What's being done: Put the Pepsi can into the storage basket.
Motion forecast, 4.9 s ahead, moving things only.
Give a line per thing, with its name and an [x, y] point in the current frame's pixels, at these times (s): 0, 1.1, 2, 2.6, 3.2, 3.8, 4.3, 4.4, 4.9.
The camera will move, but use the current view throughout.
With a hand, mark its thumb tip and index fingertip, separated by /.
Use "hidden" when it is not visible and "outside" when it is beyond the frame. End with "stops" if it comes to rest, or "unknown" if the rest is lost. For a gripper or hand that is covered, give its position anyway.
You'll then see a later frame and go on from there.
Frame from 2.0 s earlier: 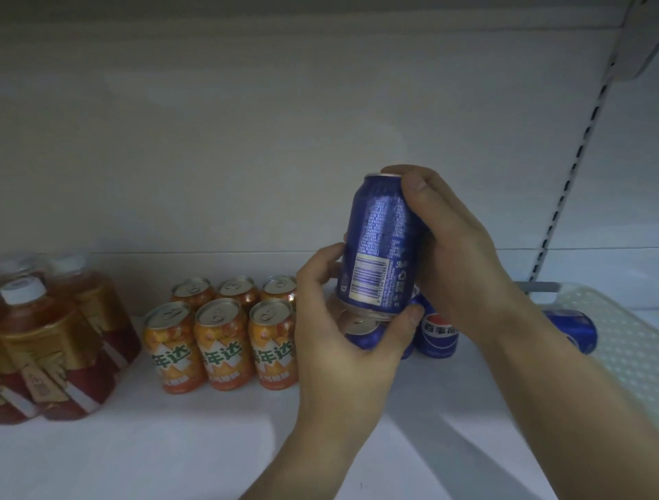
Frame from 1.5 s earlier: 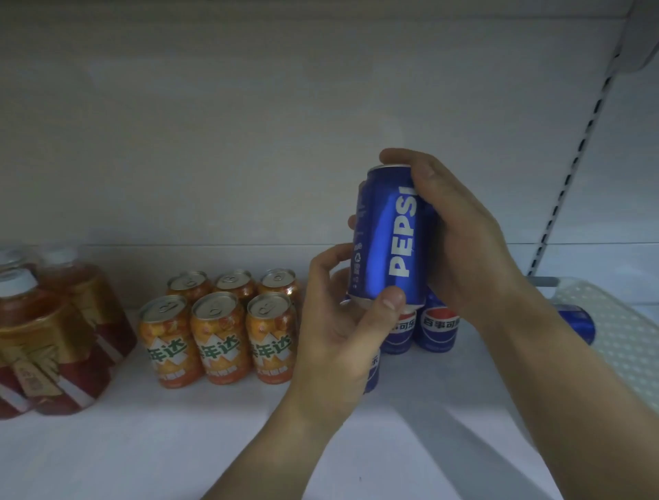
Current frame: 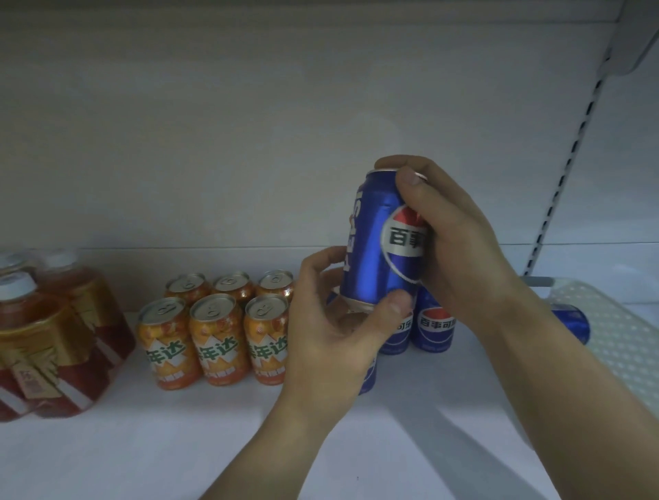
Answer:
blue Pepsi can: [387, 239] [355, 233] [325, 246] [365, 262] [435, 307] [425, 350] [410, 359] stops
left hand: [405, 297]/[359, 253] [356, 283]/[328, 225] [365, 290]/[301, 213] [400, 304]/[344, 246] [391, 295]/[374, 258] [358, 324]/[371, 312] stops
right hand: [402, 181]/[379, 174] [345, 280]/[352, 188] [401, 182]/[360, 200] [389, 183]/[378, 189] [412, 239]/[412, 218] [394, 308]/[406, 284] [389, 327]/[399, 303] [391, 329]/[399, 303] [397, 334]/[397, 301]

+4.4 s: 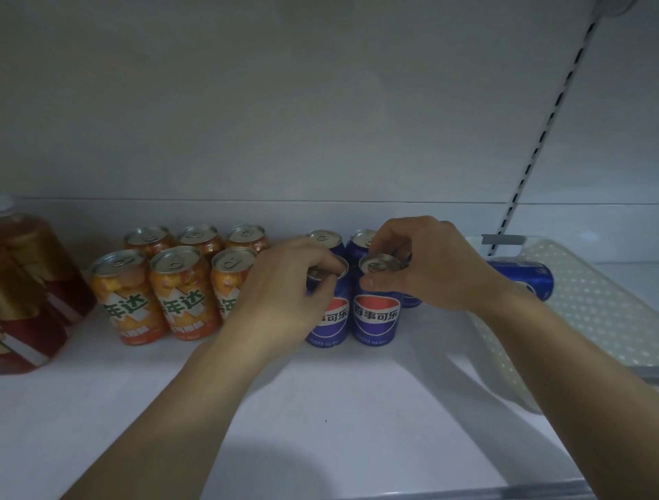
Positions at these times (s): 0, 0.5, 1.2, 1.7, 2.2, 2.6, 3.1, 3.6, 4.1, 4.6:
blue Pepsi can: [359, 250] [359, 250] [361, 255] [368, 213] [333, 179] [352, 184] [349, 199] [358, 193] [379, 187] [363, 198]
left hand: [327, 277]/[345, 264] [329, 280]/[346, 264] [331, 282]/[345, 264] [332, 275]/[345, 259] [355, 242]/[288, 169] [350, 219]/[340, 194] [397, 256]/[322, 190] [396, 261]/[314, 186] [422, 260]/[335, 175] [393, 265]/[333, 204]
right hand: [363, 281]/[372, 256] [369, 286]/[371, 254] [347, 243]/[360, 221] [364, 181]/[389, 140] [343, 100]/[338, 100] [342, 103]/[323, 100] [344, 114]/[339, 103] [364, 111]/[354, 102] [393, 101]/[369, 101] [348, 108]/[341, 124]

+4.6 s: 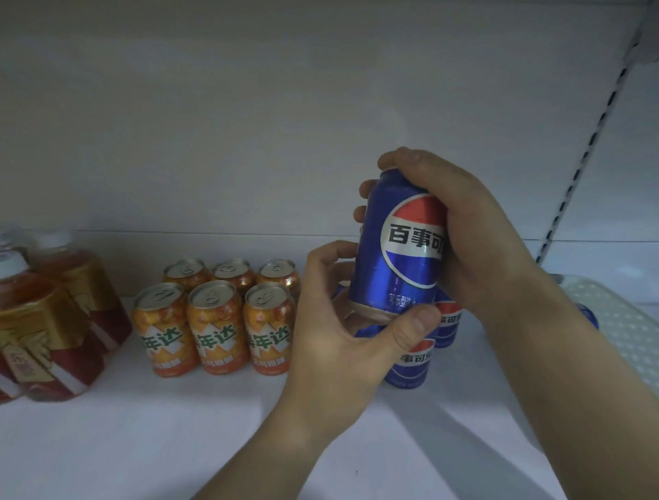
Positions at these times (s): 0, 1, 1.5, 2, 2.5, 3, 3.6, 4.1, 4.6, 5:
blue Pepsi can: [402, 245] [397, 226] [376, 230] [387, 231] [378, 224] [379, 232] [380, 237] [367, 246] [395, 234] [390, 238]
left hand: [436, 315]/[372, 250] [413, 286]/[390, 247] [404, 289]/[347, 225] [408, 288]/[367, 239] [397, 289]/[347, 228] [329, 252]/[345, 243] [369, 266]/[361, 234] [405, 295]/[332, 232] [432, 295]/[365, 232] [399, 284]/[372, 239]
right hand: [389, 162]/[380, 173] [398, 167]/[374, 169] [379, 160]/[381, 145] [399, 150]/[391, 140] [377, 162]/[371, 144] [383, 157]/[366, 144] [384, 166]/[368, 155] [375, 174]/[362, 157] [404, 154]/[391, 148] [382, 166]/[373, 159]

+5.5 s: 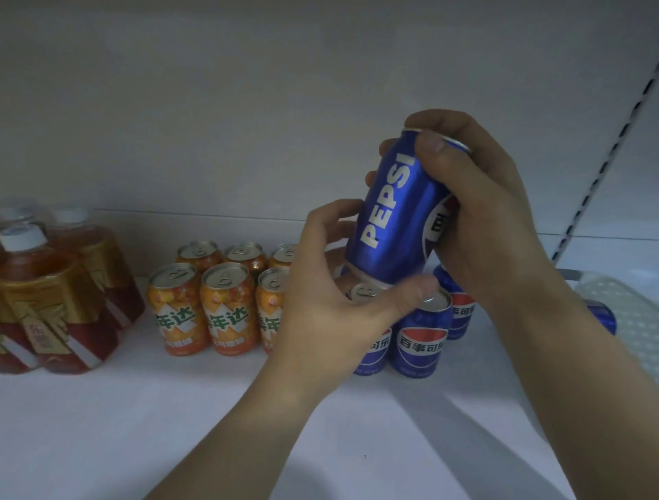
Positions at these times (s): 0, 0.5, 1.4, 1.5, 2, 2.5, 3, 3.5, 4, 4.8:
blue Pepsi can: [406, 208] [401, 208] [406, 205] [408, 204] [370, 210] [367, 183] [353, 215] [392, 193] [424, 216] [444, 217]
left hand: [430, 279]/[369, 211] [424, 276]/[373, 203] [409, 267]/[374, 211] [411, 267]/[367, 209] [358, 266]/[328, 202] [382, 261]/[319, 179] [398, 241]/[313, 161] [382, 237]/[344, 202] [419, 282]/[378, 231] [375, 264]/[354, 226]
right hand: [415, 152]/[408, 135] [412, 141]/[399, 133] [416, 148]/[399, 135] [386, 174]/[395, 132] [338, 267]/[351, 158] [376, 191]/[405, 130] [398, 185]/[372, 211] [433, 140]/[409, 163] [434, 142]/[426, 126] [426, 176]/[444, 153]

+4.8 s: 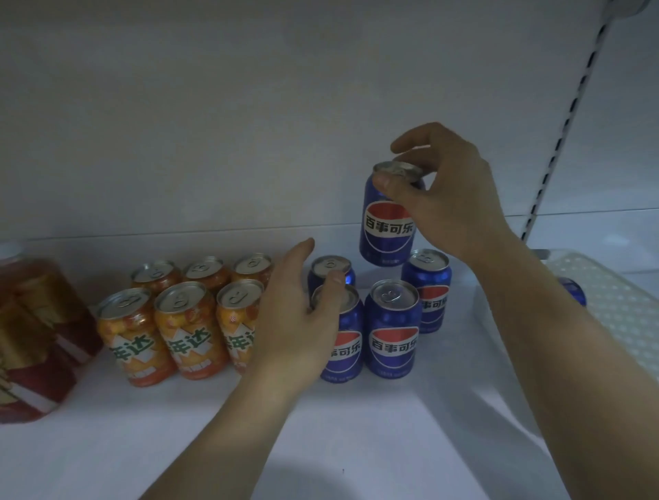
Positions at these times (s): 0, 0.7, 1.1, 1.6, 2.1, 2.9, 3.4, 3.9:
blue Pepsi can: [390, 214] [379, 258] [374, 269] stops
blue Pepsi can: [343, 336] [343, 336] [343, 336] [343, 336] [343, 336] [335, 336] [314, 279] [322, 236]
left hand: [335, 269]/[311, 230] [339, 287]/[339, 262] [340, 288]/[348, 282] [339, 288]/[348, 284] [337, 288]/[348, 285] [272, 271]/[288, 257] [340, 301]/[298, 237] [379, 288]/[301, 206]
right hand: [377, 172]/[394, 146] [364, 229]/[380, 201] [364, 260]/[374, 225] [358, 256]/[365, 232] [408, 263]/[401, 244] [308, 316]/[320, 275] [315, 228]/[321, 203] [333, 150]/[319, 155]

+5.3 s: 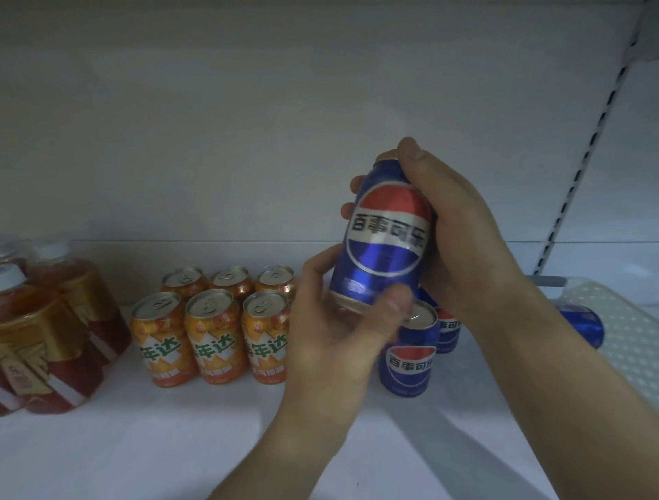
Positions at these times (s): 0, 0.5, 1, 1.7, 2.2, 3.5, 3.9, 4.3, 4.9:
blue Pepsi can: [384, 235] [376, 246] [380, 240] [373, 242] [371, 240] [382, 236] [373, 253] [377, 239] [370, 236]
left hand: [420, 292]/[367, 244] [414, 311]/[338, 249] [422, 298]/[353, 242] [389, 272]/[348, 240] [402, 297]/[343, 243] [404, 290]/[348, 244] [394, 311]/[334, 255] [406, 301]/[338, 243] [402, 296]/[353, 250]
right hand: [392, 148]/[375, 173] [392, 168]/[375, 174] [395, 170]/[372, 172] [387, 176]/[366, 168] [395, 175]/[359, 173] [405, 163]/[377, 164] [393, 170]/[362, 174] [395, 167]/[371, 167] [381, 165]/[362, 172]

